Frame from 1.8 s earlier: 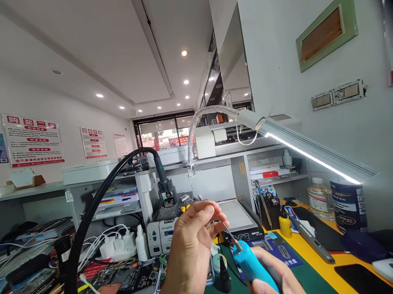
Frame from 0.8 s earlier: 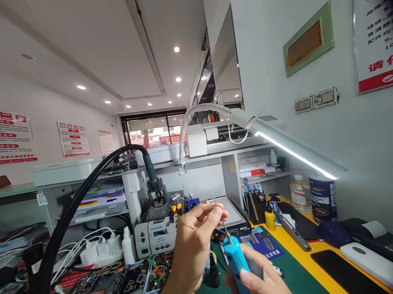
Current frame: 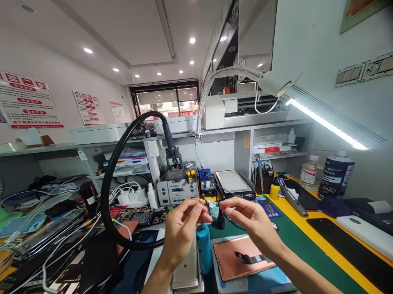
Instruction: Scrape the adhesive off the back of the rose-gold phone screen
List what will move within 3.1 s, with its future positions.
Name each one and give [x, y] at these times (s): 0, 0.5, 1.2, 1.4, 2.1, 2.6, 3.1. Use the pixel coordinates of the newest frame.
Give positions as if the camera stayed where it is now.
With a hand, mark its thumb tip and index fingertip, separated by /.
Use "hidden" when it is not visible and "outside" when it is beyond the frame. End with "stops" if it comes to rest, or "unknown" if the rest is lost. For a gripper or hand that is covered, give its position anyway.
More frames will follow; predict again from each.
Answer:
blue electric glue remover tool: [204, 247] [202, 260] [200, 264] [200, 262] [199, 254] [194, 261] [195, 262]
left hand: [203, 204]/[206, 206] [205, 218]/[209, 217] [204, 222]/[212, 221] [204, 223]/[213, 224] [199, 221]/[208, 233] [194, 217]/[200, 229] [197, 219]/[202, 230]
right hand: [225, 206]/[220, 206] [198, 211]/[195, 214] [200, 210]/[195, 216] [199, 210]/[195, 217] [198, 205]/[194, 212] [193, 206]/[187, 208] [196, 208]/[190, 213]

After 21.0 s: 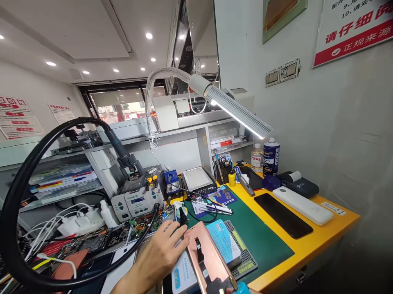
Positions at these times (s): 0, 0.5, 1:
left hand: [180, 241]/[189, 239] [188, 267]/[198, 256] [189, 268]/[197, 256]

